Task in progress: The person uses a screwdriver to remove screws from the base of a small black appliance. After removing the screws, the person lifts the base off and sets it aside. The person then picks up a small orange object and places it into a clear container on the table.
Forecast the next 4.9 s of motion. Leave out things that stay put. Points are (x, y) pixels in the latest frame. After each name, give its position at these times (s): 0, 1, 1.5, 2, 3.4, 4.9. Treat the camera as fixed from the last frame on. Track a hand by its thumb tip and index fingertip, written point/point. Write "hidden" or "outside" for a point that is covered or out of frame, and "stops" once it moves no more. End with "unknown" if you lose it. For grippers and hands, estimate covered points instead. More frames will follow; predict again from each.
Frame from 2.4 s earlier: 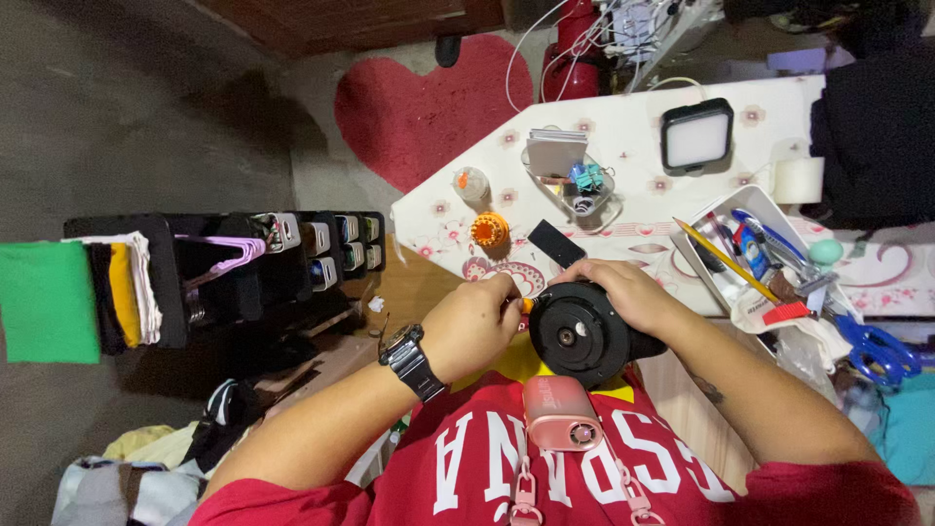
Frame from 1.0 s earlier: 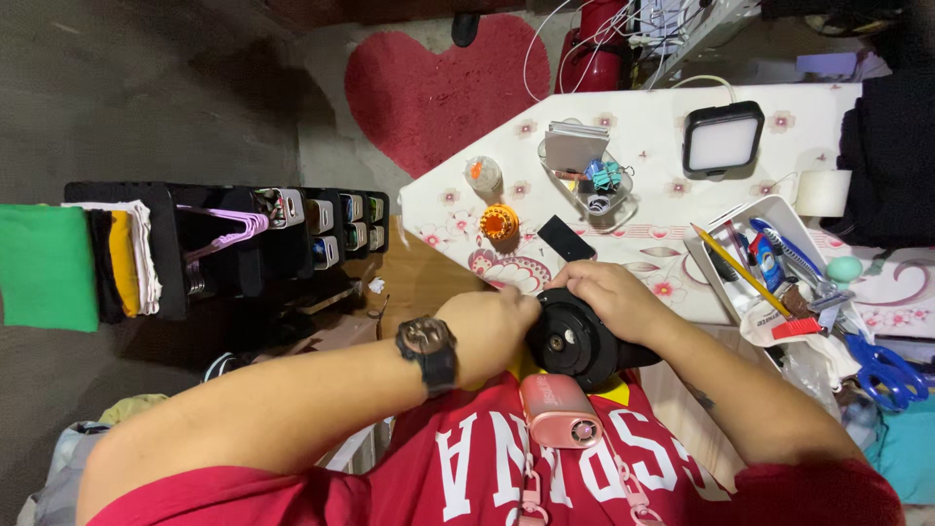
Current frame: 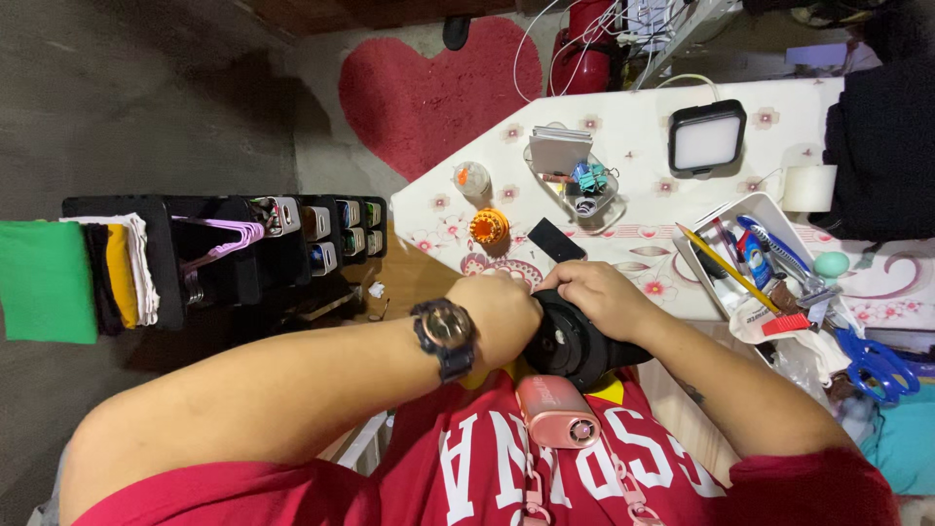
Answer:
left hand: (496, 342)/(510, 320) (506, 336)/(513, 318) (529, 315)/(537, 299) (524, 306)/(518, 301) (541, 308)/(523, 290) (518, 296)/(515, 287)
right hand: (566, 291)/(548, 290) (554, 296)/(545, 291) (556, 294)/(545, 289) (556, 289)/(544, 287) (572, 261)/(550, 277) (574, 261)/(554, 275)

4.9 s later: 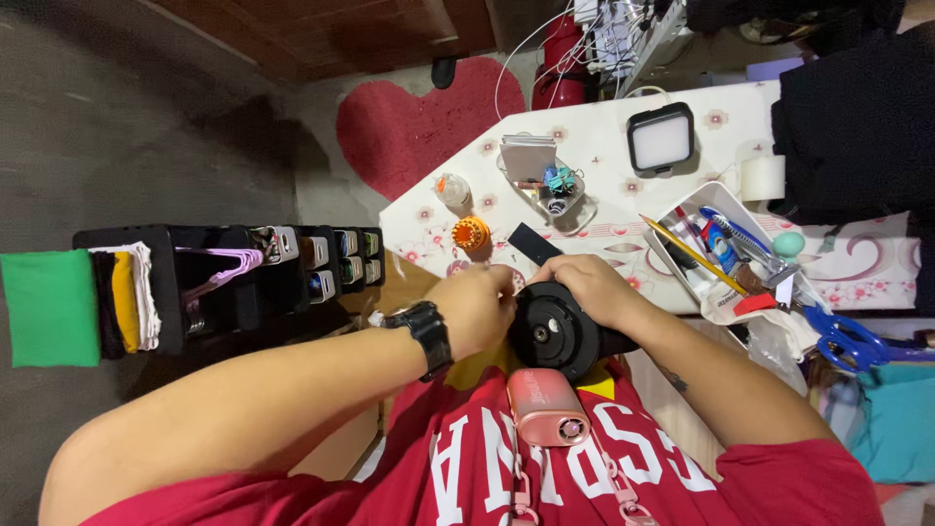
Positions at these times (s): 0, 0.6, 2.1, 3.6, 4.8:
small round black appliance: (554, 327) (558, 327) (558, 326) (562, 325) (614, 293)
left hand: (508, 303)/(505, 295) (511, 327)/(518, 307) (511, 296)/(515, 301) (506, 323)/(507, 309) (528, 256)/(540, 247)
right hand: (559, 269)/(542, 285) (557, 269)/(540, 284) (563, 272)/(545, 285) (568, 264)/(545, 282) (698, 297)/(641, 259)

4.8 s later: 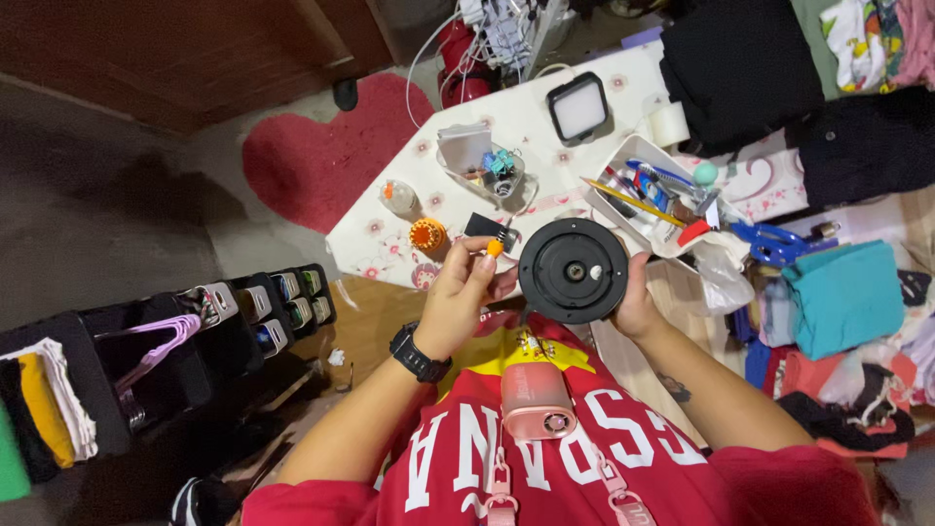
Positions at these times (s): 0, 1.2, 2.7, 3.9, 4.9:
orange-handled screwdriver: (494, 250) (326, 269) (434, 268) (475, 279) (533, 267)
left hand: (487, 259)/(495, 247) (334, 284)/(327, 263) (425, 284)/(418, 269) (462, 303)/(461, 284) (533, 284)/(529, 257)
right hand: (646, 252)/(586, 232) (577, 236)/(571, 202) (545, 247)/(540, 241) (543, 260)/(542, 253) (554, 258)/(540, 255)

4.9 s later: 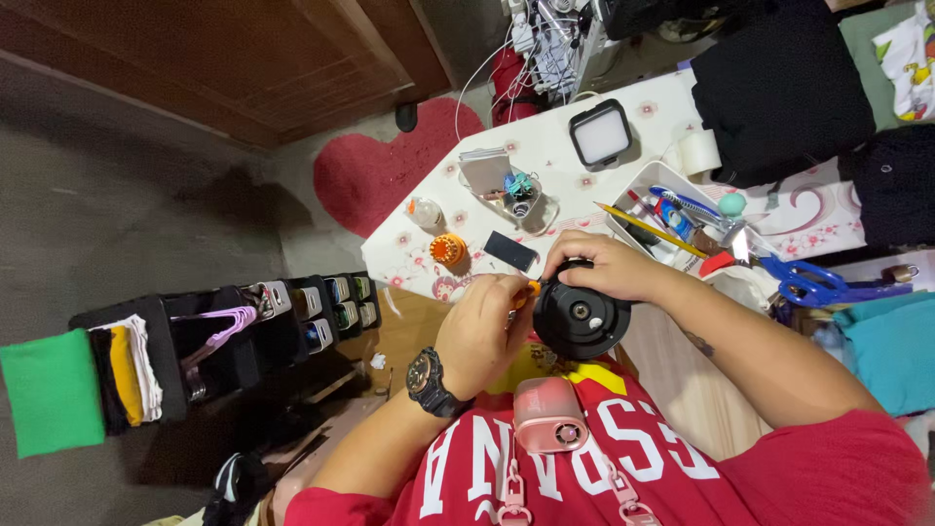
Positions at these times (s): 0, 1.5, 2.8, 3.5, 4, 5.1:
small round black appliance: (580, 311) (581, 315) (547, 337) (542, 342) (568, 347) (563, 342)
orange-handled screwdriver: (529, 289) (550, 287) (498, 317) hidden hidden hidden
left hand: (529, 305)/(523, 279) (561, 303)/(549, 278) (500, 317)/(497, 327) (493, 358)/(494, 312) (525, 341)/(534, 327) (519, 368)/(510, 337)
right hand: (566, 282)/(552, 278) (556, 281)/(544, 278) (569, 283)/(537, 289) (551, 300)/(538, 289) (559, 322)/(544, 306) (551, 312)/(545, 299)

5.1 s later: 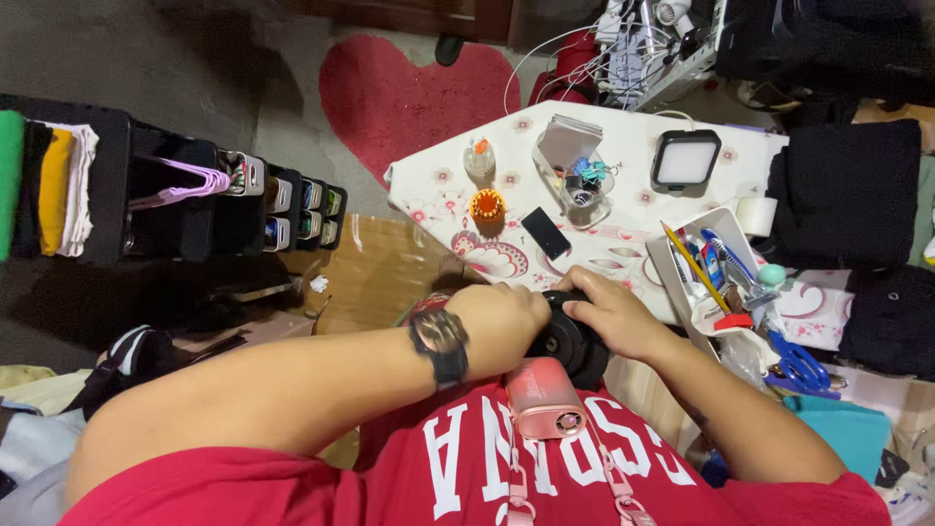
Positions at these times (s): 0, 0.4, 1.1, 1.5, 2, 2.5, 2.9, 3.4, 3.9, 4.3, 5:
left hand: (522, 350)/(522, 318) (530, 315)/(531, 310) (521, 332)/(521, 320) (534, 339)/(537, 310) (525, 294)/(532, 305) (517, 328)/(532, 302) (524, 321)/(521, 302) (511, 290)/(516, 318) (517, 320)/(497, 317) (523, 312)/(506, 309) (518, 322)/(522, 310)

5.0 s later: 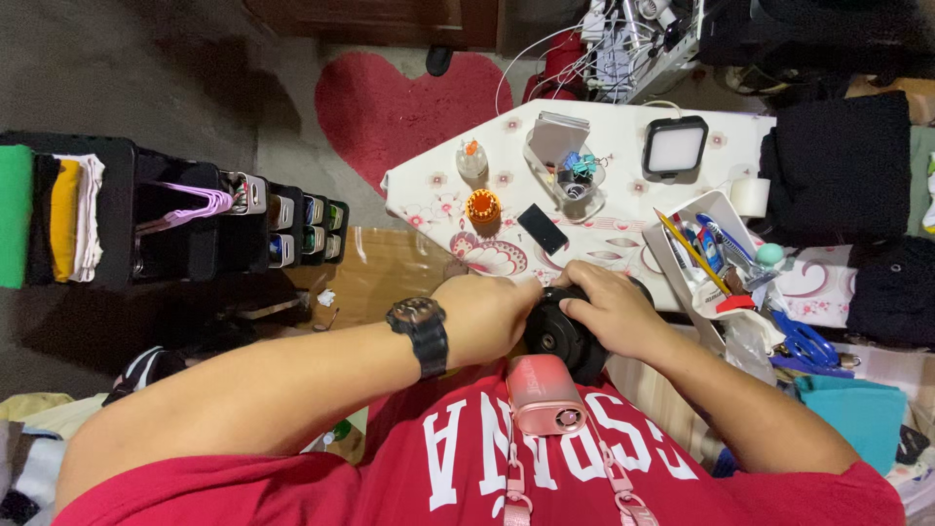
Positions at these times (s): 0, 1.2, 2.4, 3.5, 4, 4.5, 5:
left hand: (518, 318)/(521, 307) (528, 316)/(534, 303) (522, 298)/(518, 292) (514, 299)/(521, 322) (503, 325)/(508, 300) (522, 285)/(525, 293) (519, 327)/(534, 315)

